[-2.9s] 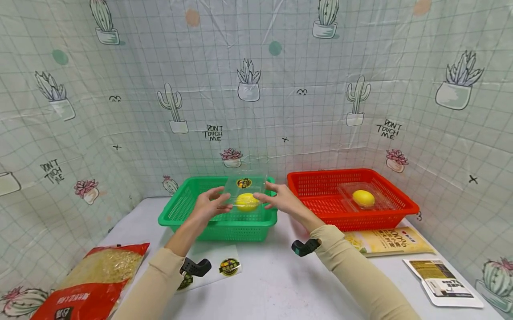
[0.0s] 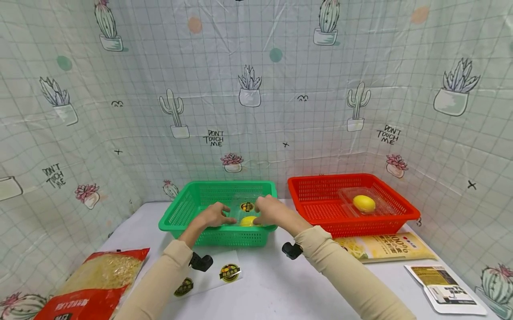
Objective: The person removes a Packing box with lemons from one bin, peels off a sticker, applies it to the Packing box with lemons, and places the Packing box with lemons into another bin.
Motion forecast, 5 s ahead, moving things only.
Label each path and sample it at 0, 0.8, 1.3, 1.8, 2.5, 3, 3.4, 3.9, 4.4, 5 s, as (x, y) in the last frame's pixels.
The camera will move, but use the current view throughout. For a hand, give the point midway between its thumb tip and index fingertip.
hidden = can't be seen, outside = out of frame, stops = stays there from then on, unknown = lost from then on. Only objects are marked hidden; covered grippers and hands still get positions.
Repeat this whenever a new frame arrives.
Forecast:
clear plastic box with lemon: (363, 202) (363, 202) (363, 202) (363, 202) (361, 201) (349, 201) (340, 202) (339, 201) (339, 202) (337, 193)
left hand: (236, 214) (265, 203) (298, 202) (325, 207) (333, 210) (336, 208) (337, 208) (337, 209) (335, 206) (327, 192)
right hand: (257, 216) (293, 209) (342, 205) (370, 201) (374, 204) (360, 207) (351, 208) (349, 209) (348, 205) (346, 195)

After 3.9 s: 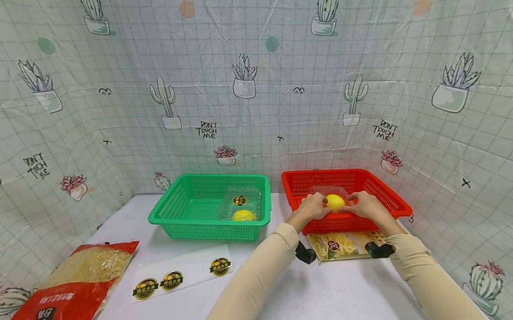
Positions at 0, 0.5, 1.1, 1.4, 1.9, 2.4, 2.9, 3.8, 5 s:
clear plastic box with lemon: (331, 199) (331, 200) (329, 191) (327, 190) (320, 191) (314, 196) (303, 209) (285, 234) (275, 265)
left hand: (330, 205) (328, 202) (321, 188) (317, 182) (307, 178) (294, 183) (279, 193) (257, 210) (250, 236)
right hand: (343, 205) (341, 201) (340, 191) (339, 187) (336, 183) (340, 175) (327, 185) (312, 211) (303, 248)

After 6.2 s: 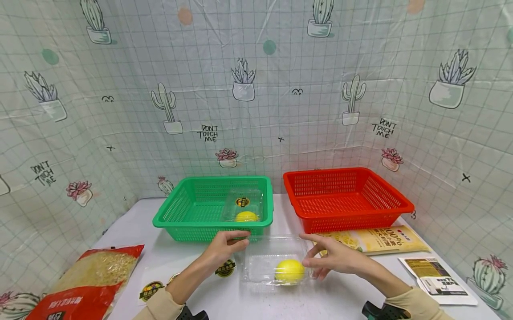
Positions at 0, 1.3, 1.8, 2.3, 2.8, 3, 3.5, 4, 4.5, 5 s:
black and gold oval sticker: (175, 282) (175, 282) (179, 282) (180, 283) (180, 283) (179, 282) (197, 268) (248, 254) (274, 251) (275, 251)
left hand: (252, 236) (188, 266) (184, 278) (186, 278) (182, 273) (184, 271) (202, 258) (252, 245) (274, 242) (276, 243)
right hand: (303, 247) (302, 247) (302, 247) (302, 247) (302, 248) (302, 248) (302, 247) (299, 243) (287, 248) (285, 249)

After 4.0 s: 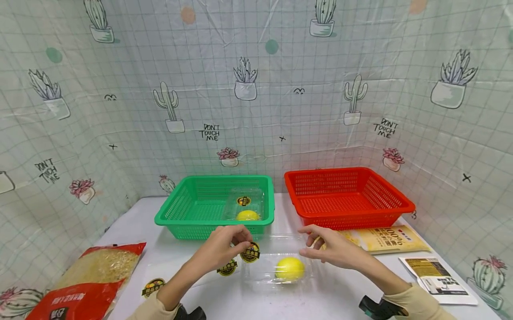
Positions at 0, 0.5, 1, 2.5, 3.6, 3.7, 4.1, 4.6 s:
black and gold oval sticker: (250, 252) (275, 249) (277, 249) (276, 250) (276, 252) stops
left hand: (254, 243) (276, 241) (277, 241) (274, 244) (271, 247) (271, 246) (269, 242) (273, 244)
right hand: (300, 242) (289, 246) (286, 248) (282, 249) (285, 248) (286, 247) stops

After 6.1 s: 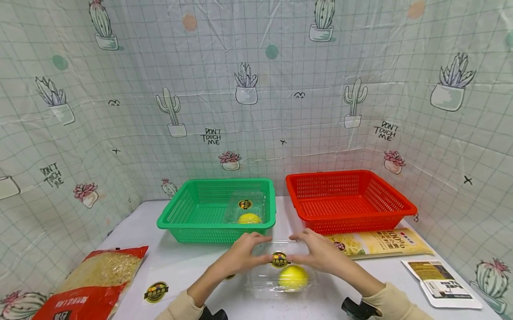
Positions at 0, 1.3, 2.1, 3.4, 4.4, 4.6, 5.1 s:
clear plastic box with lemon: (281, 268) (281, 268) (281, 268) (273, 252) (233, 209) (226, 204) (209, 199)
black and gold oval sticker: (279, 260) (279, 260) (279, 260) (272, 239) (232, 196) (225, 192) (209, 185)
left hand: (275, 246) (277, 249) (256, 243) (248, 225) (210, 197) (204, 195) (191, 191)
right hand: (289, 247) (288, 249) (307, 262) (306, 242) (264, 191) (255, 185) (231, 184)

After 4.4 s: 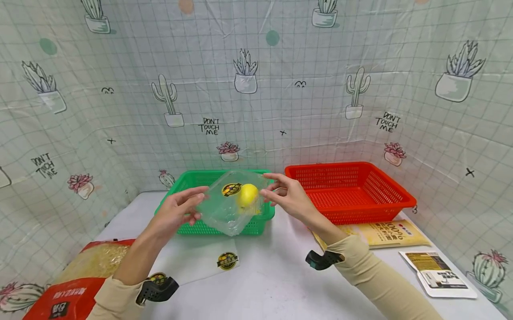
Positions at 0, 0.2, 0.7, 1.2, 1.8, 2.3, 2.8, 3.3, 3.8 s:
clear plastic box with lemon: (232, 203) (225, 197) (208, 192) (201, 193) (201, 198) (203, 201) stops
black and gold oval sticker: (232, 189) (224, 185) (208, 177) (200, 180) (200, 191) (202, 195) (203, 196) stops
left hand: (209, 190) (203, 187) (189, 183) (184, 185) (188, 199) (188, 203) (192, 205) stops
right hand: (263, 184) (254, 178) (230, 176) (213, 190) (211, 201) (214, 205) (216, 206) stops

